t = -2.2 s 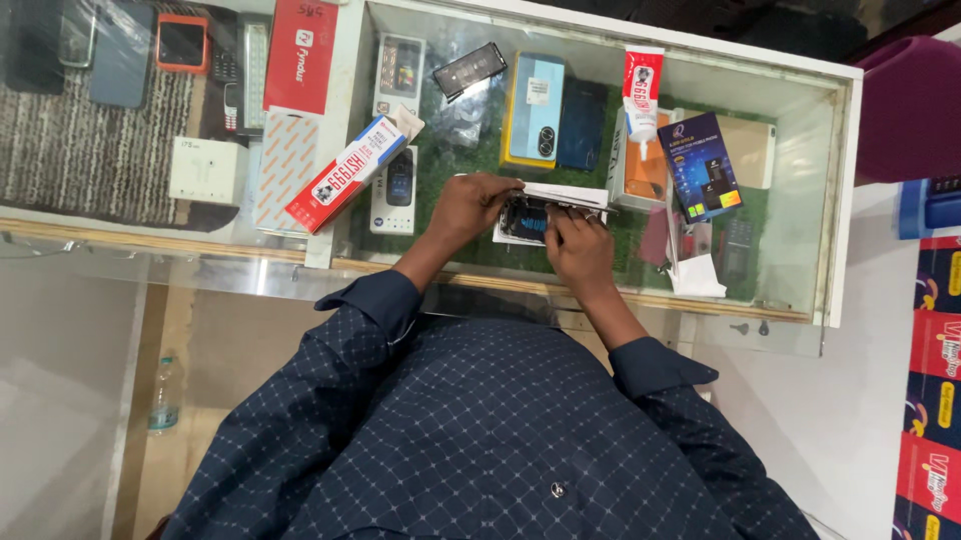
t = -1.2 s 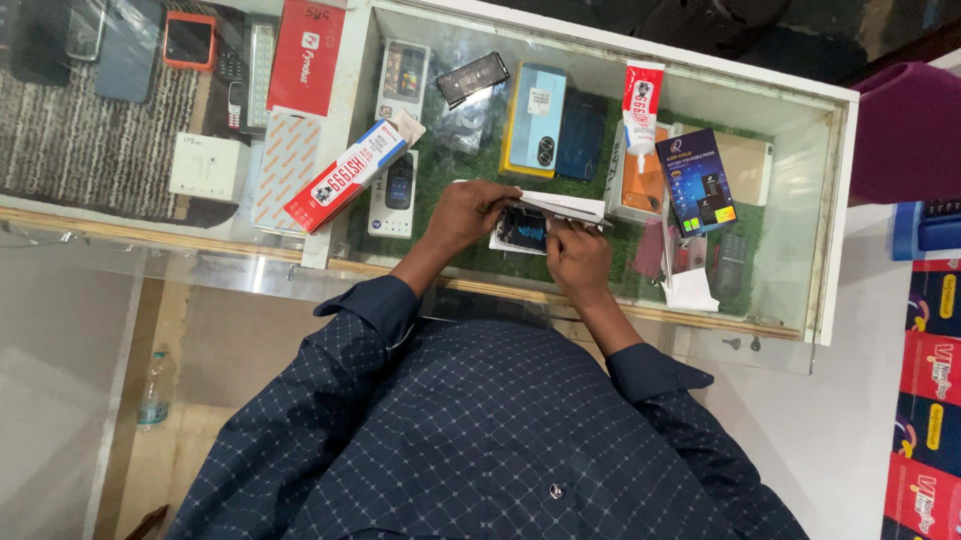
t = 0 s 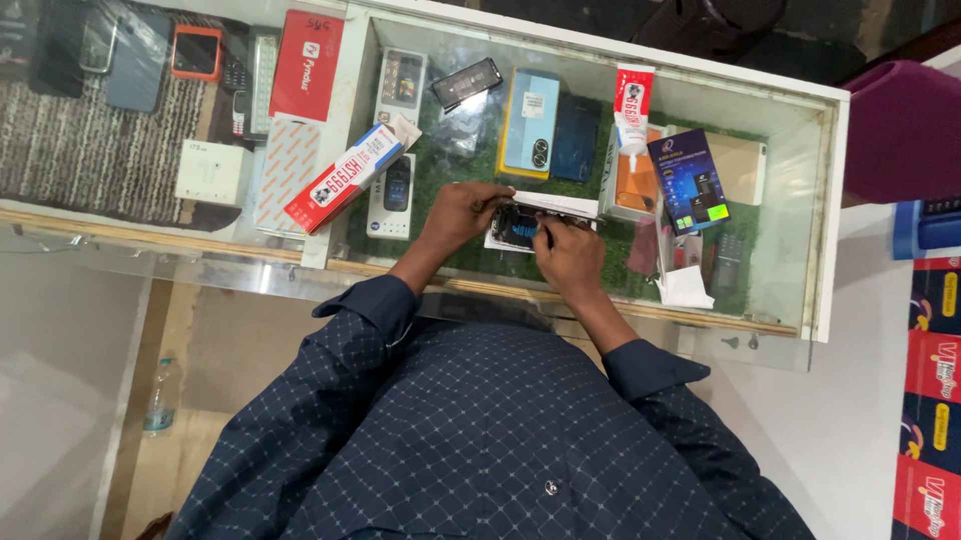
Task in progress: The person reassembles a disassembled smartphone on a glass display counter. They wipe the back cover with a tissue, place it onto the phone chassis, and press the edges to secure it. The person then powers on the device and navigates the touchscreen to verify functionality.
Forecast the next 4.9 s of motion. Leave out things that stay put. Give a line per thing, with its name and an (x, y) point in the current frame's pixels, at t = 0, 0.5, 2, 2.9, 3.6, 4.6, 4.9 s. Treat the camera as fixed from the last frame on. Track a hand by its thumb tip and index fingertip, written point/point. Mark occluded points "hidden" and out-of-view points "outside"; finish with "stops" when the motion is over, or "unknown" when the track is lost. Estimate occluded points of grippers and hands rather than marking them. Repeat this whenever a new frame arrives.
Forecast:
left hand: (499, 203)/(510, 190) (503, 201)/(511, 190) (495, 206)/(509, 190) (481, 231)/(484, 220) (489, 238)/(488, 221) (489, 230)/(490, 215) (504, 235)/(506, 204)
right hand: (541, 228)/(537, 217) (523, 226)/(518, 209) (569, 232)/(560, 205) (554, 259)/(554, 219) (547, 264)/(558, 219) (542, 269)/(555, 211) (542, 279)/(563, 211)

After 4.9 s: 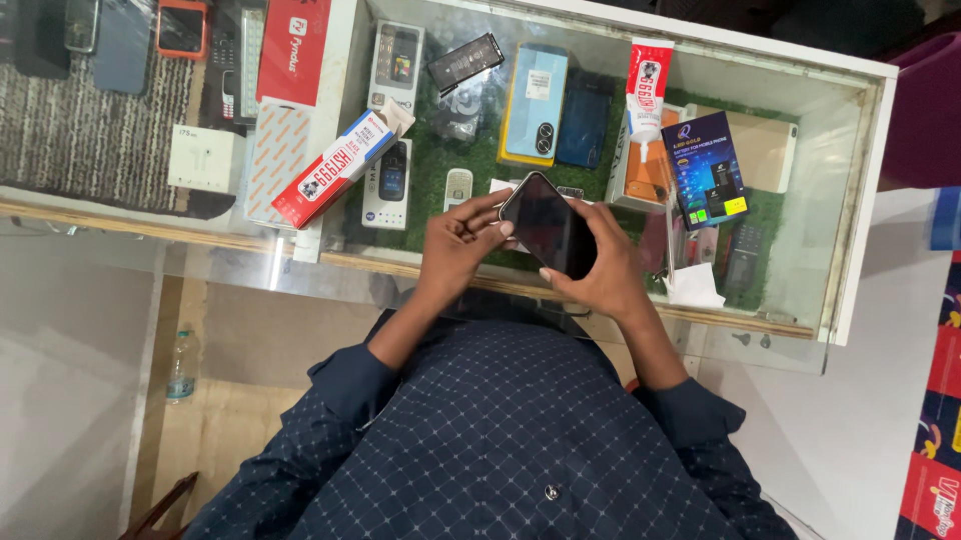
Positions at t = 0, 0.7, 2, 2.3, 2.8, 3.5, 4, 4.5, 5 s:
black smartphone: (550, 226) (558, 241) (529, 212) (531, 211) (529, 214) (532, 213) (536, 218) (543, 218) (552, 219)
left hand: (504, 227)/(507, 193) (517, 222)/(521, 185) (456, 151)/(512, 118) (458, 143)/(512, 120) (455, 144)/(506, 128) (462, 155)/(506, 119) (471, 176)/(519, 125) (500, 196)/(531, 118) (507, 187)/(536, 113)
right hand: (543, 273)/(568, 202) (528, 290)/(577, 205) (585, 270)/(587, 251) (568, 284)/(576, 271) (572, 288)/(579, 275) (542, 295)/(586, 226) (551, 296)/(592, 219) (547, 301)/(595, 221) (547, 299)/(609, 219)

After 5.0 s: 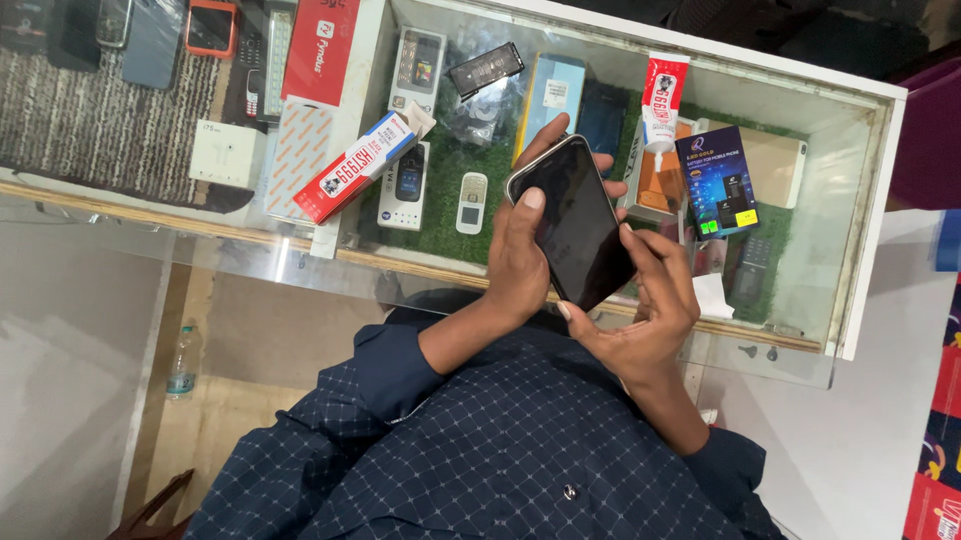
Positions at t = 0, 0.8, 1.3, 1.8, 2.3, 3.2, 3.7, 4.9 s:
black smartphone: (571, 222) (578, 208) (571, 182) (577, 174) (584, 173) (580, 179) (584, 190) (574, 198)
left hand: (531, 188)/(559, 119) (538, 168)/(538, 118) (516, 143)/(527, 106) (525, 130)/(533, 91) (554, 142)/(539, 91) (559, 171)/(527, 105) (534, 145)/(538, 111) (493, 144)/(553, 100)
right hand: (562, 301)/(626, 225) (598, 270)/(634, 212) (607, 238)/(639, 216) (617, 226)/(647, 206) (621, 224)/(643, 202) (614, 220)/(622, 206) (613, 231)/(618, 218) (565, 243)/(603, 172)

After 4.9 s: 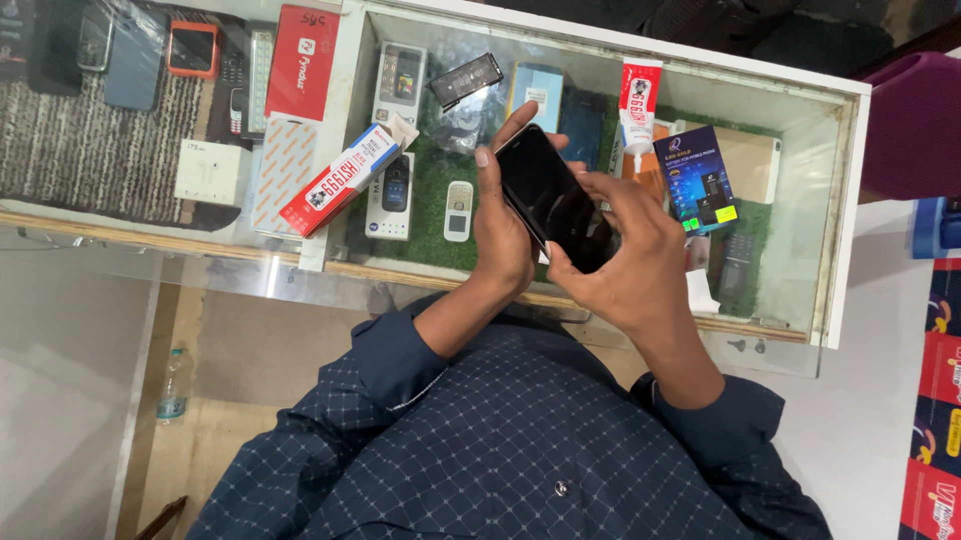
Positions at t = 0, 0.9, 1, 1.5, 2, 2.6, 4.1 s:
black smartphone: (556, 199) (530, 200) (528, 201) (525, 201) (528, 206) (540, 208) (549, 208)
left hand: (474, 151)/(531, 106) (434, 149)/(494, 101) (434, 152)/(493, 103) (433, 153)/(494, 101) (441, 151)/(505, 107) (455, 153)/(518, 114) (479, 143)/(538, 113)
right hand: (549, 244)/(582, 173) (567, 271)/(612, 213) (566, 272)/(611, 215) (565, 275)/(602, 219) (580, 267)/(600, 238) (594, 265)/(595, 243) (593, 262)/(575, 241)

